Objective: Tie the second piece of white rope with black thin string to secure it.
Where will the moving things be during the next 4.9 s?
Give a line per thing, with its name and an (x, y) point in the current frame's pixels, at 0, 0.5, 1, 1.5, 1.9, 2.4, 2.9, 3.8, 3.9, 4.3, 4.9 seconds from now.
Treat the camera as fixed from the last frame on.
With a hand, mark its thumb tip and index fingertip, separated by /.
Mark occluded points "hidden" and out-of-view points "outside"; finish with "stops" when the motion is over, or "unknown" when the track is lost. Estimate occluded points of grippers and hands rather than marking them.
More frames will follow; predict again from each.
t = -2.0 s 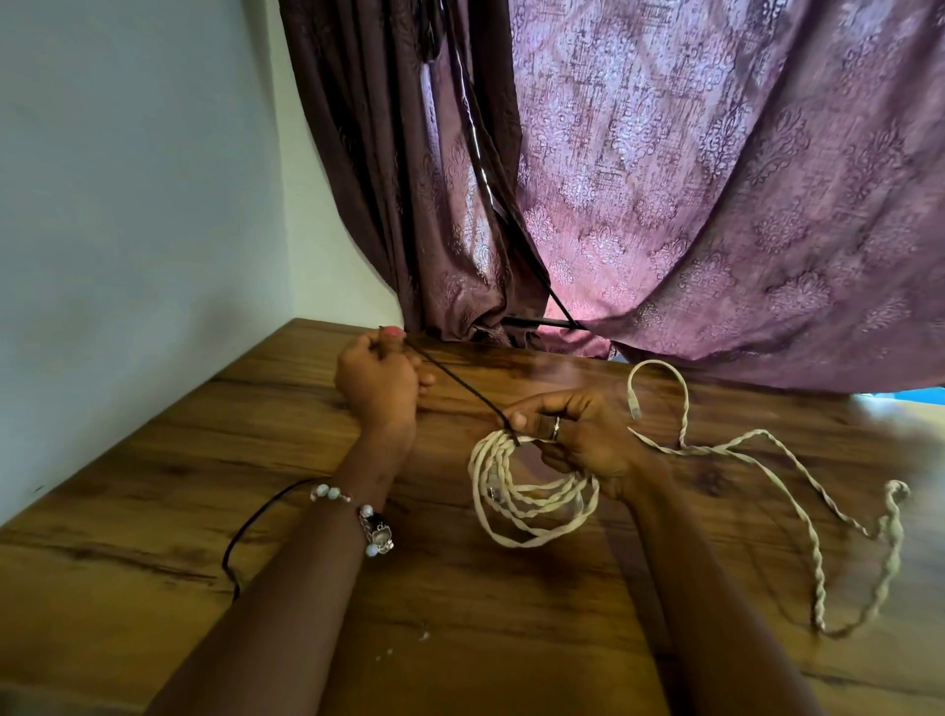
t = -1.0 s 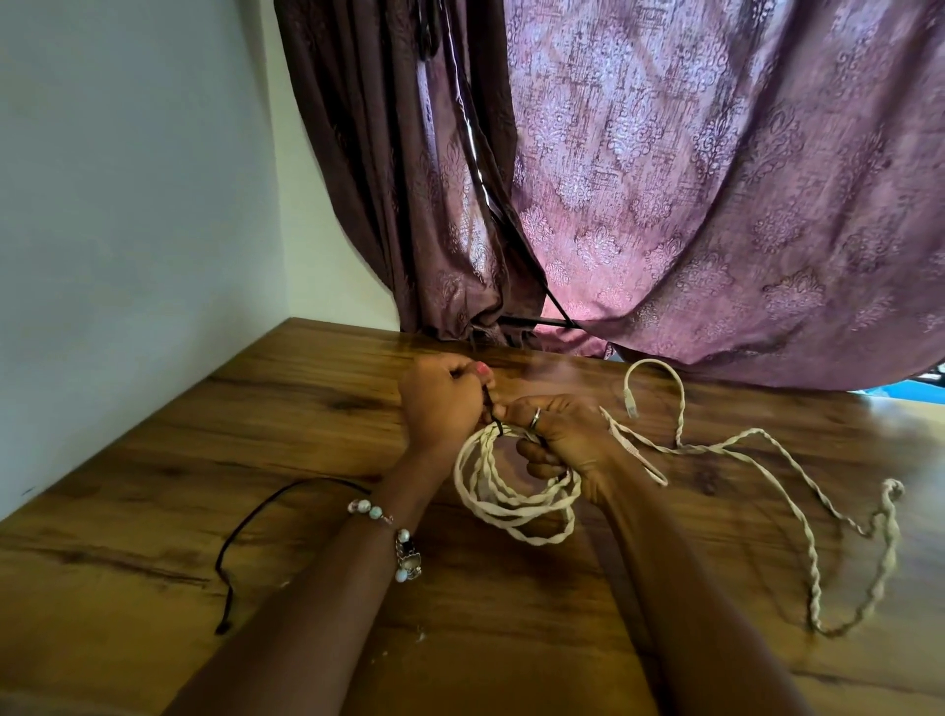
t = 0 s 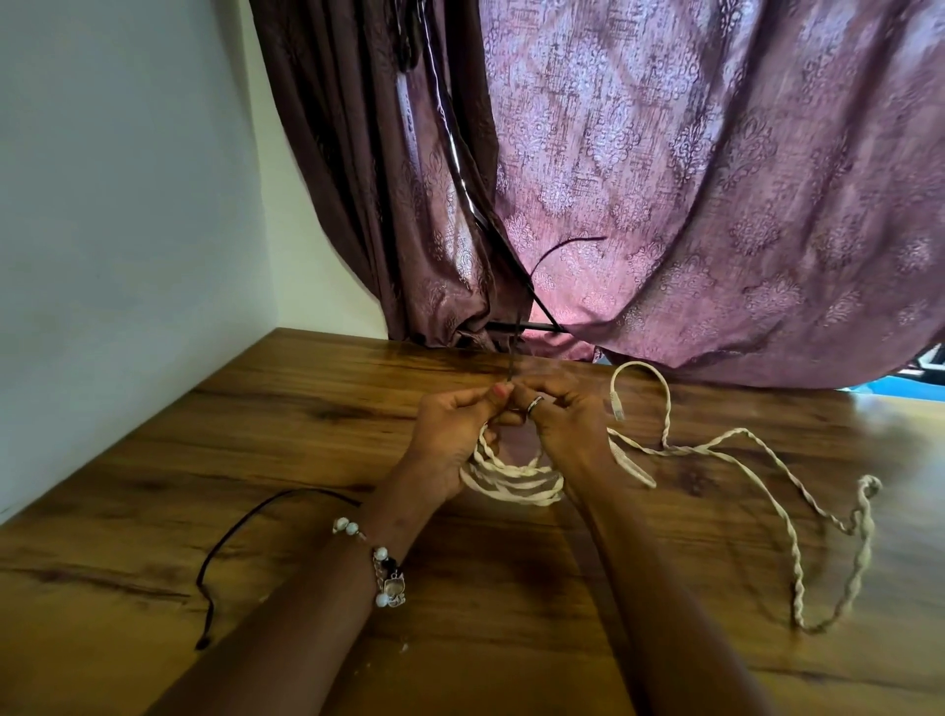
white twisted rope coil: (512, 464) (511, 463) (517, 473) (529, 465) (500, 441) (483, 431) (498, 456) (509, 466) (506, 470) (496, 475) (480, 460)
thin black string: (523, 317) (560, 336) (583, 349) (584, 340) (540, 353) (479, 431) (485, 472) (528, 457) (527, 459) (525, 416) (515, 422)
left hand: (513, 391)/(521, 397) (514, 396)/(519, 395) (526, 407)/(530, 408) (529, 402)/(525, 407) (486, 389)/(491, 380) (488, 387)/(485, 371) (512, 407)/(517, 391) (524, 408)/(534, 396) (523, 415)/(533, 404) (523, 432)/(519, 416) (484, 403)/(487, 406)
right hand: (514, 386)/(506, 386) (516, 387)/(507, 382) (559, 361)/(542, 363) (564, 354)/(552, 354) (512, 388)/(500, 385) (553, 396)/(542, 371) (537, 434)/(506, 425) (538, 429)/(526, 407) (544, 435)/(528, 409) (545, 418)/(535, 390) (493, 437)/(478, 383)

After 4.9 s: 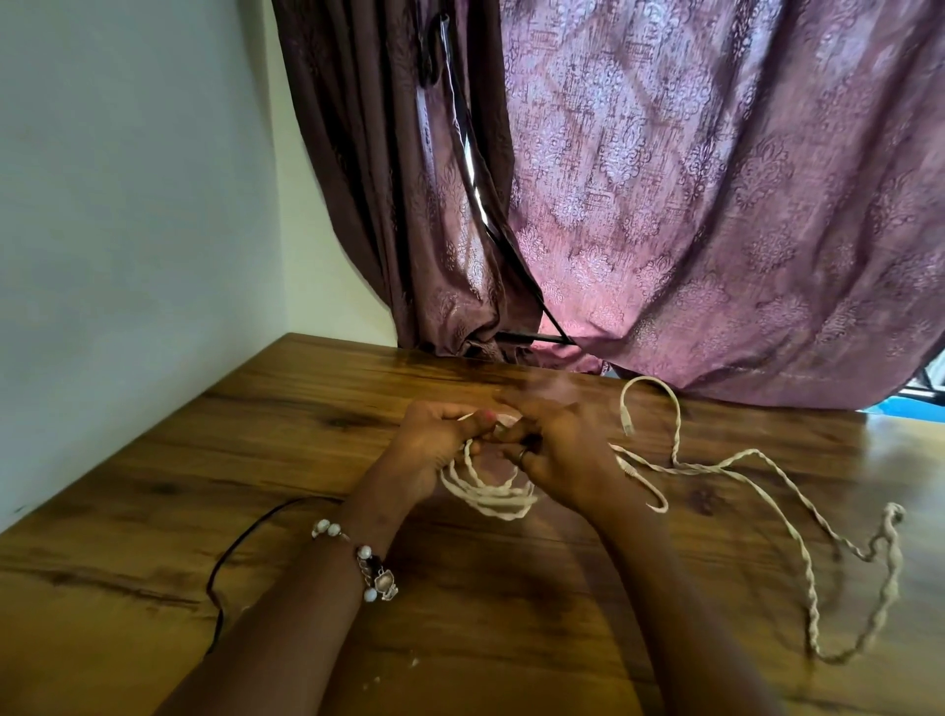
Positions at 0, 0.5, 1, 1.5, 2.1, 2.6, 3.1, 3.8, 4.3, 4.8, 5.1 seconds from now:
white twisted rope coil: (490, 472) (504, 456) (516, 463) (521, 475) (524, 486) (530, 483) (510, 470) (523, 465) (536, 476) (535, 469) (529, 468)
thin black string: (527, 434) (518, 438) (506, 455) (512, 448) (545, 421) (540, 426) (523, 446) (517, 443) (532, 429) (528, 427) (528, 413)
left hand: (496, 415)/(499, 418) (516, 419)/(510, 403) (516, 419)/(524, 397) (531, 424)/(539, 405) (540, 444)/(542, 430) (543, 441)/(543, 431) (514, 416)/(516, 407) (526, 428)/(527, 403) (544, 424)/(536, 408) (540, 415)/(533, 403) (537, 415)/(531, 398)
right hand: (504, 449)/(491, 395) (553, 381)/(534, 391) (547, 449)/(522, 440) (541, 446)/(533, 437) (547, 424)/(550, 408) (543, 420)/(542, 406) (526, 443)/(515, 427) (552, 435)/(526, 444) (543, 457)/(533, 455) (553, 471)/(527, 452) (540, 459)/(532, 451)

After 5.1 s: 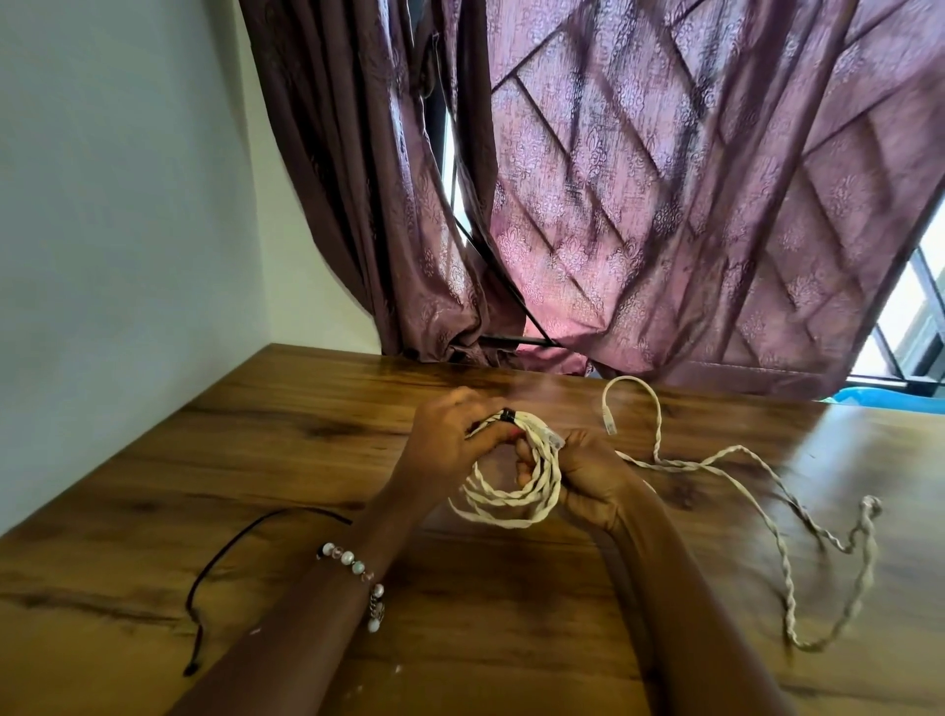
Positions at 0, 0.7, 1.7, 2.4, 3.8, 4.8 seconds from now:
white twisted rope coil: (511, 471) (513, 489) (499, 489) (498, 479) (493, 487) (499, 495)
thin black string: (508, 416) (524, 431) (511, 432) (505, 425) (511, 435) (522, 440)
left hand: (516, 418)/(511, 401) (530, 446)/(524, 424) (519, 446)/(517, 426) (511, 435)/(508, 416) (516, 444)/(515, 421) (521, 448)/(522, 421)
right hand: (522, 461)/(513, 454) (528, 412)/(529, 405) (529, 425)/(530, 409) (549, 424)/(526, 409) (536, 436)/(520, 428) (552, 439)/(550, 400)

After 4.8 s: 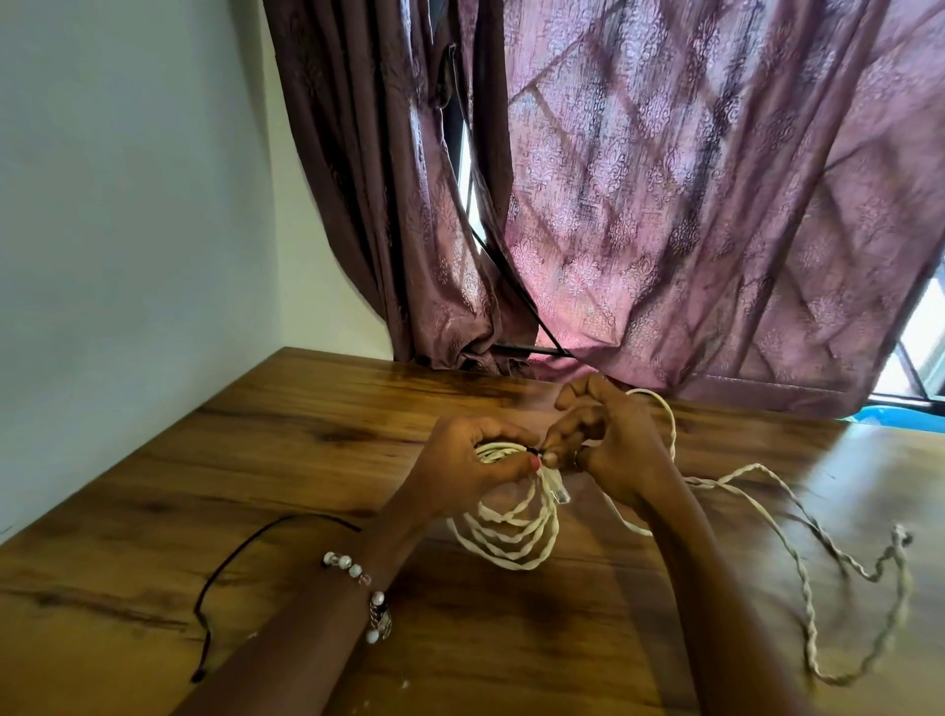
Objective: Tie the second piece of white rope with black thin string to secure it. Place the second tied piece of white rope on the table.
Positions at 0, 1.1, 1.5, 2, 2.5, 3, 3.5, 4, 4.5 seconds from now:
white twisted rope coil: (509, 508) (500, 483) (501, 490) (499, 481) (501, 490) (506, 493) (503, 456) (651, 477) outside
thin black string: (534, 452) (521, 432) (528, 448) (523, 435) (524, 443) (530, 446) (499, 411) (665, 442) outside
left hand: (533, 460)/(535, 433) (524, 448)/(518, 392) (529, 463)/(531, 405) (526, 452)/(519, 410) (528, 460)/(514, 435) (536, 464)/(525, 439) (491, 418)/(482, 391) (649, 452)/(643, 463) (878, 561)/(902, 601)
right hand: (564, 452)/(564, 412) (543, 444)/(540, 414) (538, 451)/(541, 416) (532, 440)/(534, 408) (536, 451)/(534, 426) (533, 441)/(523, 421) (528, 460)/(526, 440) (763, 529)/(735, 517) outside

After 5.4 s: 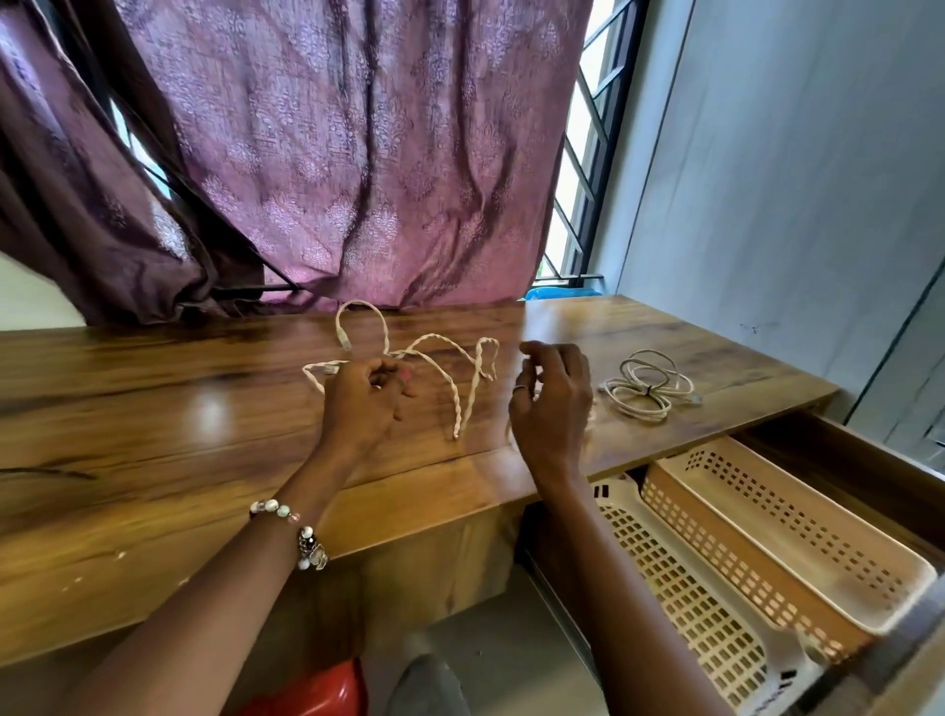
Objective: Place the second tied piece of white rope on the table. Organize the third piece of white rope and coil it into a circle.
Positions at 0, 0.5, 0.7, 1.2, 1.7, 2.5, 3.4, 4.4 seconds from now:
white twisted rope coil: (561, 396) (554, 414) stops
long white twisted rope: (428, 363) (428, 363) (412, 356) (412, 354) (377, 360) (313, 350) (309, 343) (229, 330)
left hand: (403, 373)/(411, 375) (262, 367)/(266, 367) (278, 368)/(273, 377) (255, 333)/(272, 352) (171, 305)/(186, 281) (243, 327)/(269, 347) (221, 329)/(224, 309) (139, 274)/(164, 293)
right hand: (534, 369)/(526, 346) (361, 400)/(357, 372) (348, 387)/(351, 373) (337, 344)/(337, 337) (291, 373)/(300, 374) (288, 328)/(282, 329) (245, 363)/(241, 352) (310, 336)/(274, 292)

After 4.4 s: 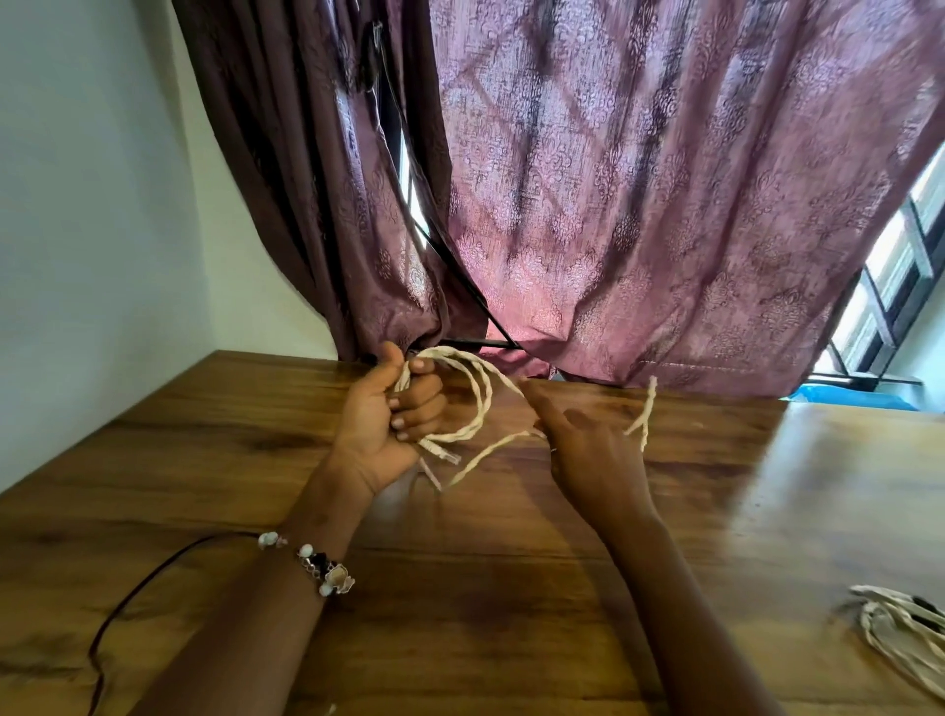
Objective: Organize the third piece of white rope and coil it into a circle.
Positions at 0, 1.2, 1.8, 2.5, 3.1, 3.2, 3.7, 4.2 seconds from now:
long white twisted rope: (465, 406) (495, 444) (452, 399) (428, 387) (422, 417) (428, 427) (488, 459) (486, 472)
left hand: (404, 341)/(425, 369) (503, 393)/(504, 452) (404, 343)/(427, 372) (360, 335)/(392, 365) (397, 347)/(405, 377) (426, 365)/(434, 397) (498, 393)/(511, 457) (494, 424)/(501, 447)
right hand: (550, 430)/(524, 373) (522, 421)/(539, 414) (523, 436)/(544, 446) (569, 404)/(563, 402) (497, 465)/(500, 463) (484, 462)/(480, 457) (525, 424)/(531, 421) (511, 436)/(501, 400)

